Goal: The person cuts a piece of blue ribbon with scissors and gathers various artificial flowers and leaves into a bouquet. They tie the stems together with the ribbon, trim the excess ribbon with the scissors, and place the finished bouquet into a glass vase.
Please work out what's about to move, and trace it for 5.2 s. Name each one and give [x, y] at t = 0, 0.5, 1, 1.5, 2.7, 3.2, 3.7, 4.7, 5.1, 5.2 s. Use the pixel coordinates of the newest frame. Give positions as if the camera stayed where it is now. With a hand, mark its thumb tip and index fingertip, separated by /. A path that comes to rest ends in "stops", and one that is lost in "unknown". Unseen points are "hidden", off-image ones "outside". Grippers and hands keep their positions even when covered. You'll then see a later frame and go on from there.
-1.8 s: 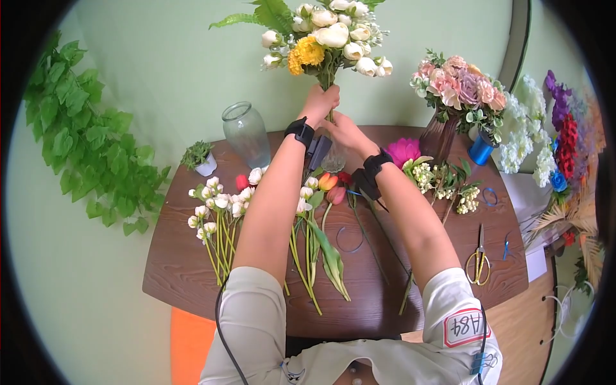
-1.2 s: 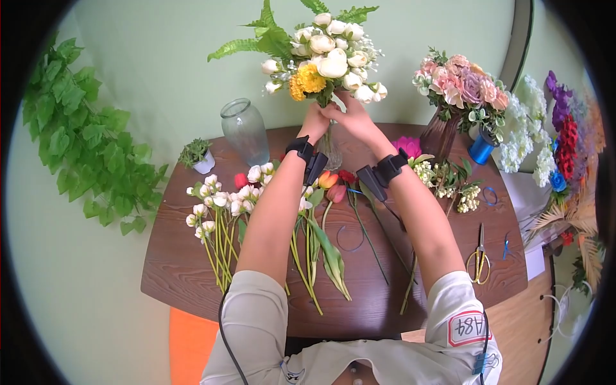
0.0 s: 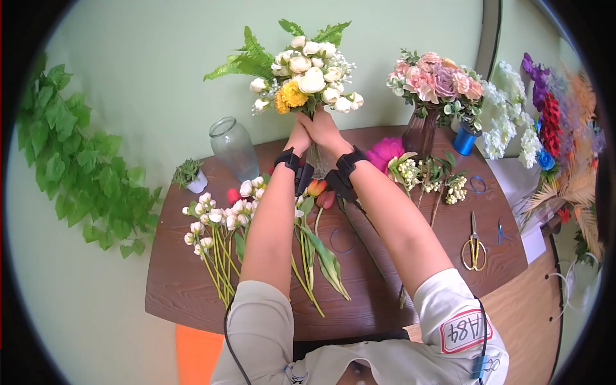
white and yellow bouquet with fern leaves: [304, 82] [300, 88] [299, 89] [295, 136] stops
red carnation stem with blue ribbon: [351, 220] [351, 220] [351, 220] [351, 220] [348, 216] [350, 216] [361, 204] [347, 218] stops
dark flower stem with a green leaf: [376, 231] [376, 231] [376, 231] [365, 219] [346, 251] [327, 267] stops
white peony stem: hidden hidden hidden hidden [268, 237] [268, 237] [268, 237] [268, 232] [267, 226] [264, 219]
left hand: [315, 116]/[316, 111] [314, 116]/[312, 116] [320, 124]/[314, 124] [281, 173]/[270, 160] [270, 289]/[261, 281] [275, 282]/[264, 279] [278, 266]/[268, 267] [277, 258]/[268, 259] [272, 253]/[267, 259] [275, 253]/[271, 261]
right hand: [299, 113]/[310, 107] [299, 122]/[308, 118] [371, 188]/[374, 173] [372, 222]/[372, 219] [356, 233]/[359, 236] [354, 220]/[358, 217] [367, 217]/[368, 217] [301, 233]/[308, 243] [309, 234]/[316, 242] [305, 238]/[309, 245]

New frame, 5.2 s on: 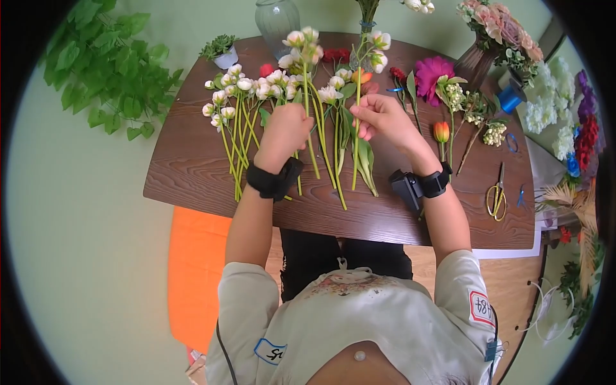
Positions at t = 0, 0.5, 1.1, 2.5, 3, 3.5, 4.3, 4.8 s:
bunch of white peonies: [360, 82] [357, 78] [403, 59] [375, 48] [382, 51] [408, 46] [399, 47] [397, 44]
white peony stem: [306, 85] [348, 81] hidden hidden hidden hidden hidden hidden
white peony stem: [320, 116] [320, 116] [320, 116] [320, 116] [320, 116] [318, 102] [354, 66] [370, 64]
left hand: [312, 121]/[304, 129] [351, 132]/[343, 135] [307, 134]/[296, 137] [370, 74]/[376, 70] [378, 85]/[385, 81] [323, 116]/[310, 125] [360, 100]/[353, 106] [373, 109]/[368, 112]
right hand: [353, 108]/[355, 118] [352, 113]/[352, 118] [385, 96]/[387, 104] [380, 103]/[377, 96] [375, 105]/[378, 100] [394, 89]/[400, 95] [386, 92]/[387, 100] [386, 98]/[376, 97]

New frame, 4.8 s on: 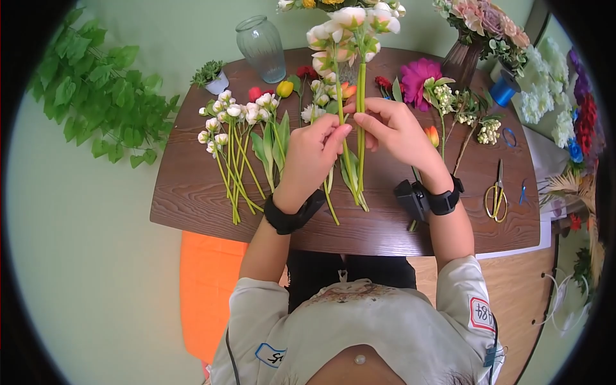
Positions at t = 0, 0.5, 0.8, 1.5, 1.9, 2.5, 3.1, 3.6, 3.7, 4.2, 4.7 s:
bunch of white peonies: [364, 58] [356, 56] [356, 57] [372, 56] [371, 56] [358, 58] [360, 58] [374, 71] [388, 82] [409, 68] [416, 68]
white peony stem: [338, 85] [334, 83] [341, 89] [316, 82] [344, 83] [347, 84] hidden hidden hidden hidden hidden
left hand: [347, 129]/[343, 132] [345, 131]/[343, 136] [349, 134]/[348, 141] [331, 119]/[334, 123] [345, 128]/[346, 125] [351, 134]/[348, 128] [348, 135]/[344, 130] [364, 162]/[368, 169] [368, 167]/[371, 170] [260, 146]/[256, 146] [285, 153]/[275, 160]
right hand: [358, 117]/[350, 116] [357, 120]/[349, 119] [357, 124]/[356, 122] [359, 118]/[363, 119] [358, 119]/[366, 123] [357, 121]/[363, 125] [355, 121]/[363, 125] [356, 118]/[366, 128] [359, 117]/[370, 130] [382, 94]/[388, 120] [386, 92]/[388, 116]

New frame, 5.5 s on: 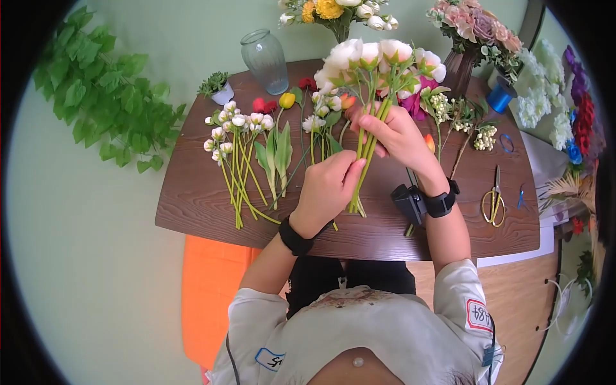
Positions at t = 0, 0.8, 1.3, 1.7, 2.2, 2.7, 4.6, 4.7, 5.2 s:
bunch of white peonies: [383, 82] [406, 72] [415, 68] [412, 69] [414, 68] [400, 81] [387, 110] [396, 102] [396, 96]
white peony stem: [313, 135] [313, 135] [299, 115] [315, 82] [364, 98] [370, 131] hidden hidden hidden
left hand: [361, 162]/[355, 163] [311, 158]/[300, 157] [293, 135]/[290, 137] [317, 137]/[324, 137] [351, 154]/[358, 156] [354, 158]/[356, 157] [379, 164]/[376, 165] [383, 166]/[380, 170] [381, 171]/[378, 163]
right hand: [361, 115]/[358, 130] [385, 96]/[381, 118] [392, 90]/[388, 114] [390, 87]/[387, 112] [385, 93]/[380, 118] [386, 98]/[369, 114] [357, 141]/[354, 132] [361, 134]/[367, 143] [363, 123]/[372, 135]

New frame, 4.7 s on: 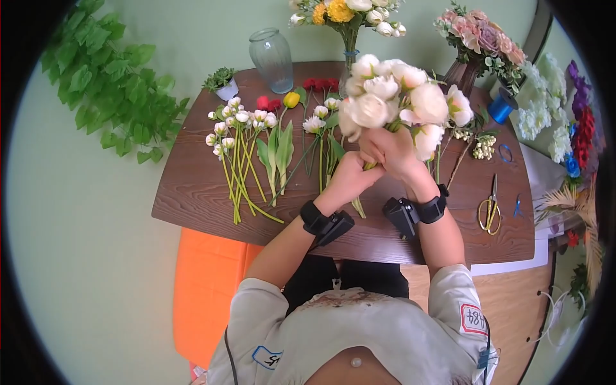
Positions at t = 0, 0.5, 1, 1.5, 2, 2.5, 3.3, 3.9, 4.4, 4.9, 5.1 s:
bunch of white peonies: [399, 106] [400, 100] [440, 83] [422, 83] [413, 90] [410, 92] [417, 102] [403, 105] [428, 96] [455, 94] [459, 94]
white peony stem: [321, 162] [321, 162] [320, 169] [349, 124] [369, 122] hidden hidden hidden hidden hidden hidden
left hand: [384, 168]/[380, 172] [381, 173]/[379, 165] [319, 156]/[315, 157] [350, 139]/[343, 146] [370, 144]/[362, 144] [374, 149]/[368, 141] [378, 151]/[378, 136] [383, 158]/[379, 163] [381, 188]/[380, 181] [242, 155]/[232, 155] [239, 158]/[233, 161]
right hand: [364, 135]/[369, 144] [367, 124]/[375, 137] [409, 98]/[417, 119] [390, 101]/[401, 112] [376, 120]/[369, 109] [366, 125]/[369, 116] [379, 134]/[377, 126] [372, 141]/[371, 125] [388, 118]/[394, 142] [416, 100]/[426, 129] [418, 101]/[425, 127]

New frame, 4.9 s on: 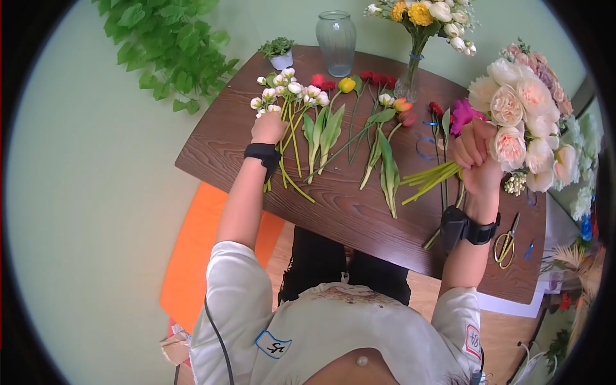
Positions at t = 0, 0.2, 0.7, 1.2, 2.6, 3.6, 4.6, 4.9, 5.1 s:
bunch of white peonies: [515, 125] [519, 126] [517, 122] [512, 120] [476, 119] [486, 104] [493, 124] [499, 116] [495, 120]
white peony stem: hidden hidden [286, 111] [284, 93] [414, 114] [432, 140] [413, 198] [396, 134] [446, 163]
left hand: [287, 126]/[276, 123] [283, 128]/[276, 129] [292, 110]/[288, 118] [287, 105]/[281, 111] [416, 137]/[422, 130] [427, 162]/[430, 159] [425, 174]/[430, 167] [416, 161]/[418, 163] [415, 172]/[421, 166]
right hand: [481, 119]/[482, 148] [483, 121]/[482, 146] [481, 122]/[474, 135] [476, 116]/[479, 148] [434, 143]/[438, 126] [456, 126]/[451, 113] [449, 126]/[448, 121] [457, 118]/[455, 129] [454, 112]/[447, 105]

